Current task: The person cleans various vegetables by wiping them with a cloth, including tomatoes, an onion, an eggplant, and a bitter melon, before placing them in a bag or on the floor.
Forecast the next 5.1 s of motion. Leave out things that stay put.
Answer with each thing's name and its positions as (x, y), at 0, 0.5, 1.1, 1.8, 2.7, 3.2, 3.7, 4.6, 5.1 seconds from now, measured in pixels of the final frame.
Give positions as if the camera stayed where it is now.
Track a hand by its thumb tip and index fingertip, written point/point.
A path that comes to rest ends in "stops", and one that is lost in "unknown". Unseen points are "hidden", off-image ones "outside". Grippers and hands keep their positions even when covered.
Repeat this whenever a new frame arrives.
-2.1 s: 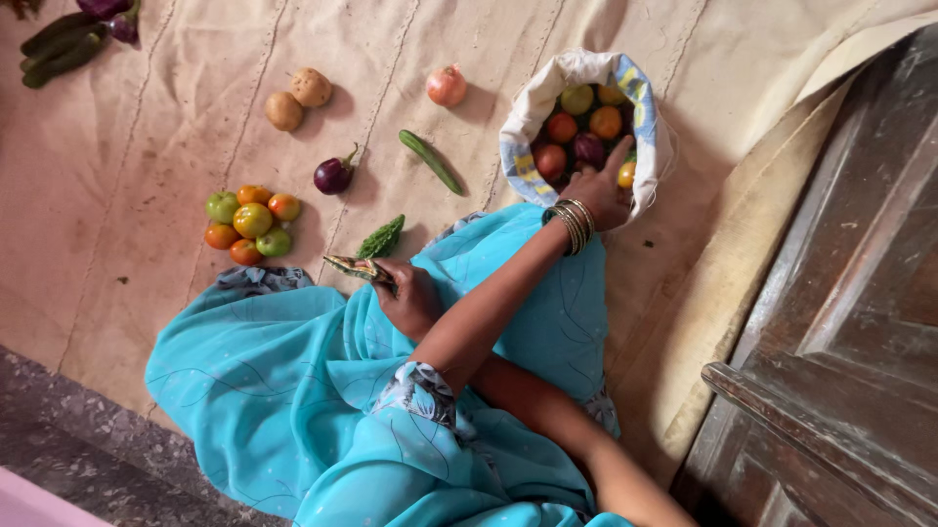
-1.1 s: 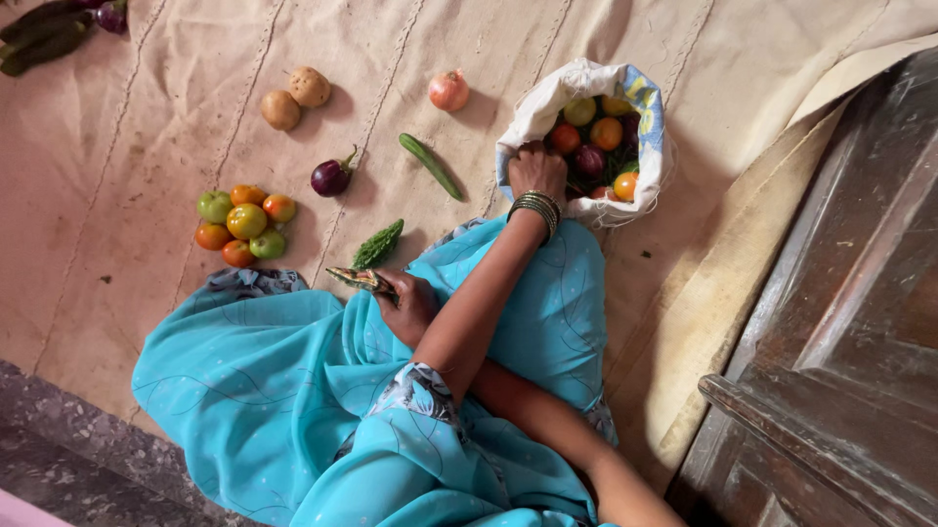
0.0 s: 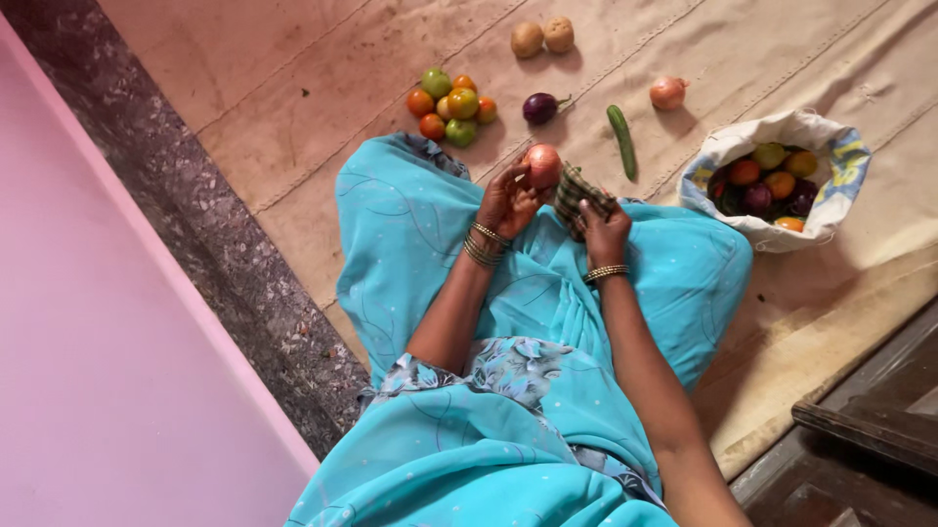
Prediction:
checkered cloth: (579, 196) (594, 194) (600, 168) (585, 186) (578, 163) (557, 201) (566, 183) (554, 188) (570, 162)
pink onion: (541, 164) (533, 146) (543, 166) stops
right hand: (582, 203)/(587, 192) (597, 200)/(601, 192) (604, 188)/(609, 164) (589, 211)/(586, 186) (590, 191)/(587, 160) (575, 228)/(559, 199) (573, 214)/(559, 187) (565, 221)/(548, 193) (584, 192)/(576, 164)

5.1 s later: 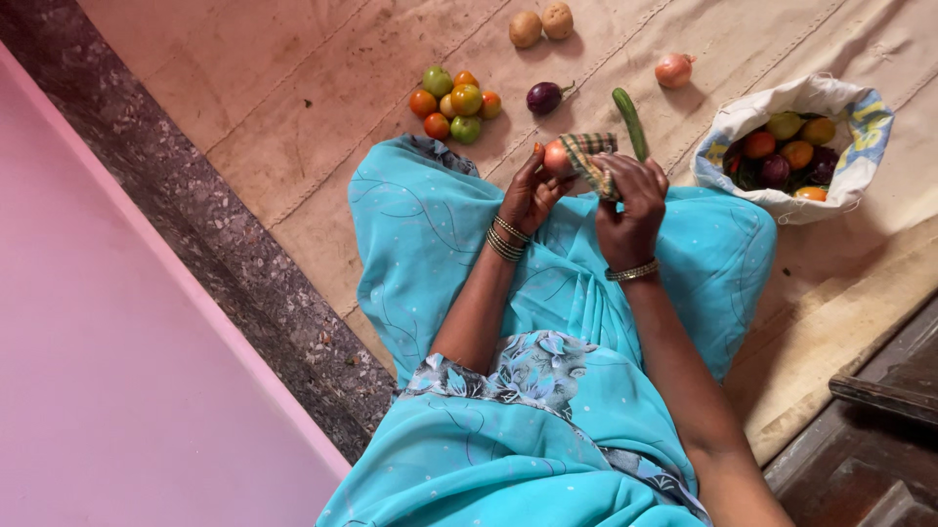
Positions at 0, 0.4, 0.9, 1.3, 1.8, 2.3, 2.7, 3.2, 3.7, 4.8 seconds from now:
checkered cloth: (591, 158) (555, 217) (584, 166) (574, 198) (584, 179) (598, 171) (560, 197) (583, 178) (575, 189) (585, 184)
right hand: (606, 188)/(597, 160) (580, 241)/(560, 213) (597, 193)/(588, 169) (590, 222)/(578, 197) (592, 207)/(582, 183) (613, 193)/(606, 169) (578, 230)/(559, 200) (599, 206)/(590, 180) (588, 217)/(578, 192) (595, 210)/(588, 185)

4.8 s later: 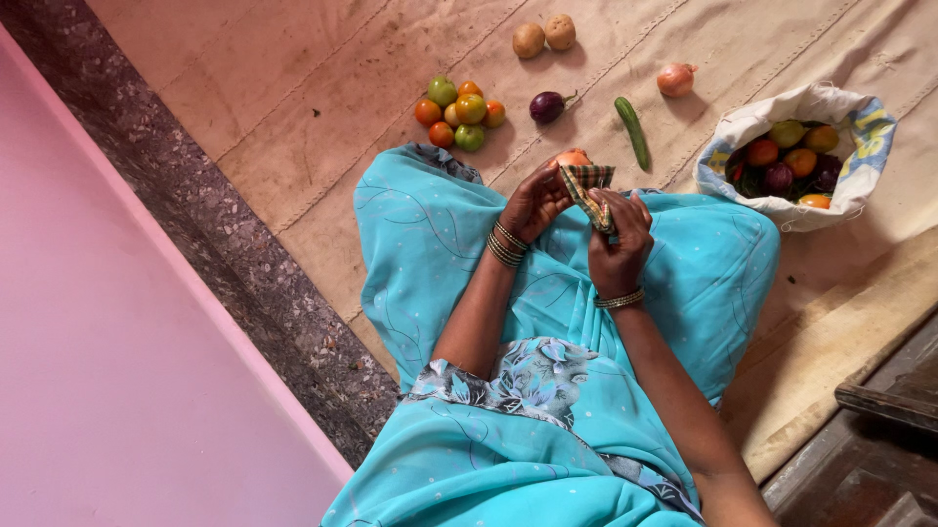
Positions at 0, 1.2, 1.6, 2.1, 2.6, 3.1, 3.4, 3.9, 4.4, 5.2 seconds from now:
checkered cloth: (588, 190) (572, 201) (582, 205) (579, 200) (572, 204) (582, 208) (588, 206) (604, 194) (564, 209) (573, 202)
pink onion: (573, 162) (565, 164) (567, 167) (566, 167) (563, 167) (566, 171) (566, 172) (568, 184) (560, 172) (562, 170)
left hand: (550, 163)/(573, 158) (542, 160)/(575, 165) (543, 160)/(573, 164) (543, 161)/(576, 167) (537, 160)/(569, 166) (539, 164)/(570, 171) (538, 165)/(569, 168) (547, 171)/(574, 179) (537, 165)/(569, 163) (538, 168)/(561, 159)
right hand: (598, 216)/(591, 191) (586, 226)/(578, 202) (593, 223)/(588, 201) (588, 223)/(582, 202) (589, 223)/(583, 202) (589, 220)/(589, 200) (595, 218)/(596, 198) (614, 212)/(612, 190) (582, 238)/(566, 212) (591, 233)/(572, 206)

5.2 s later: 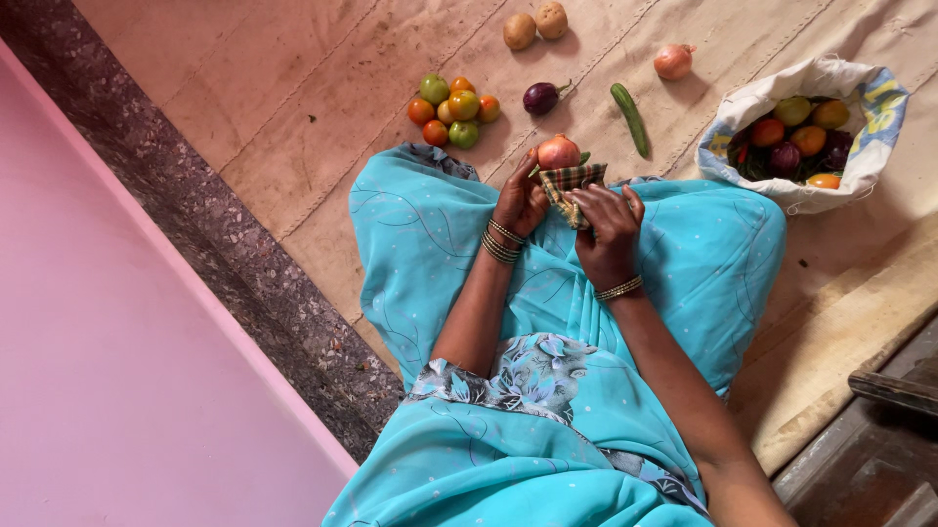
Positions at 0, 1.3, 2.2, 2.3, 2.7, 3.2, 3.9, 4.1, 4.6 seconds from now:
checkered cloth: (569, 189) (582, 172) (568, 188) (564, 193) (563, 193) (557, 195) (567, 186) (556, 194) (573, 177)
right hand: (588, 219)/(567, 193) (594, 203)/(582, 177) (584, 220)/(563, 194) (582, 223)/(560, 197) (583, 220)/(566, 191) (575, 226)/(550, 199) (582, 213)/(562, 190) (576, 224)/(555, 201) (587, 208)/(570, 184)

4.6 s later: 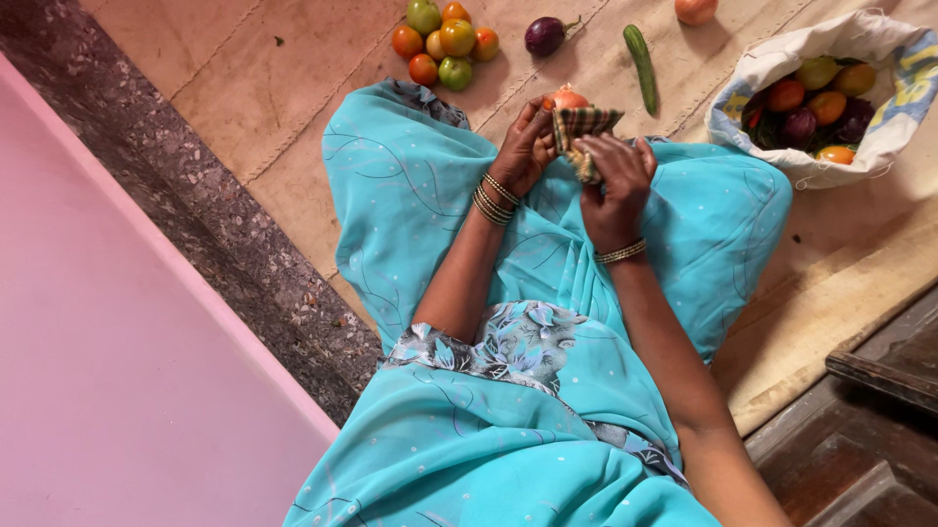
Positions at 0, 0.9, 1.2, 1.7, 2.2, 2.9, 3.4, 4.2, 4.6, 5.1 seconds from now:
checkered cloth: (582, 133) (570, 148) (574, 150) (567, 153) (633, 145) (570, 165) (548, 167) (519, 170) (502, 177) (536, 167)
pink onion: (567, 104) (561, 110) (564, 111) (566, 106) (546, 131) (634, 42) outside (652, 3) stops
small purple eggplant: (800, 126) (800, 126) (800, 126) (800, 126) (800, 126) (800, 126) (800, 126) hidden hidden (659, 164)
left hand: (549, 110)/(558, 94) (537, 102)/(560, 97) (541, 106)/(563, 98) (549, 107)/(562, 98) (559, 134)/(538, 120) (653, 54)/(632, 21) outside (817, 151)/(820, 142) (785, 140)/(789, 132) (648, 175)/(649, 146)
right hand: (593, 170)/(579, 140) (585, 183)/(564, 154) (591, 181)/(575, 151) (581, 181)/(564, 157) (638, 153)/(643, 136) (582, 170)/(577, 164) (585, 168)/(579, 158) (559, 179)/(561, 160) stops

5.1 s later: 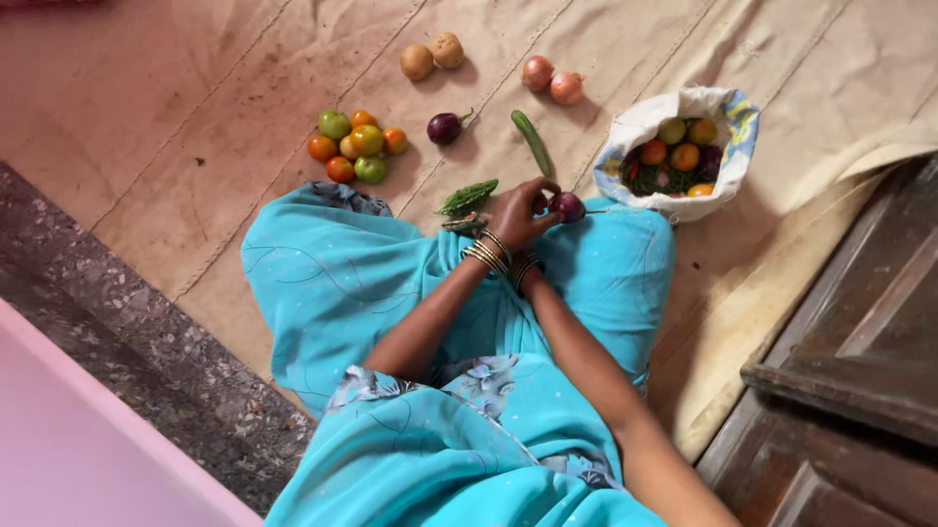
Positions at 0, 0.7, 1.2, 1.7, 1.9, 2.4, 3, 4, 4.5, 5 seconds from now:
checkered cloth: (465, 224) (477, 226) (479, 202) (686, 182) (693, 207) (682, 379) (683, 314) (447, 194) (490, 205) (452, 239)
small purple eggplant: (566, 208) hidden hidden (524, 295) (510, 317) (433, 249) (470, 225) (463, 207) (459, 199) (455, 194)
left hand: (556, 220)/(551, 195) (602, 179)/(610, 159) (671, 195)/(642, 193) (560, 314)/(546, 312) (526, 334)/(513, 318) (439, 254)/(447, 236) (440, 221)/(464, 206) (431, 189)/(442, 170) (431, 190)/(449, 181) (428, 191)/(439, 180)
right hand: (481, 234)/(481, 217) (488, 237)/(490, 222) (504, 209)/(514, 201) (689, 193)/(694, 180) (704, 217)/(709, 205) (692, 392)/(696, 387) (675, 329)/(698, 318) (484, 219)/(461, 186) (507, 240)/(489, 212) (476, 264)/(449, 245)

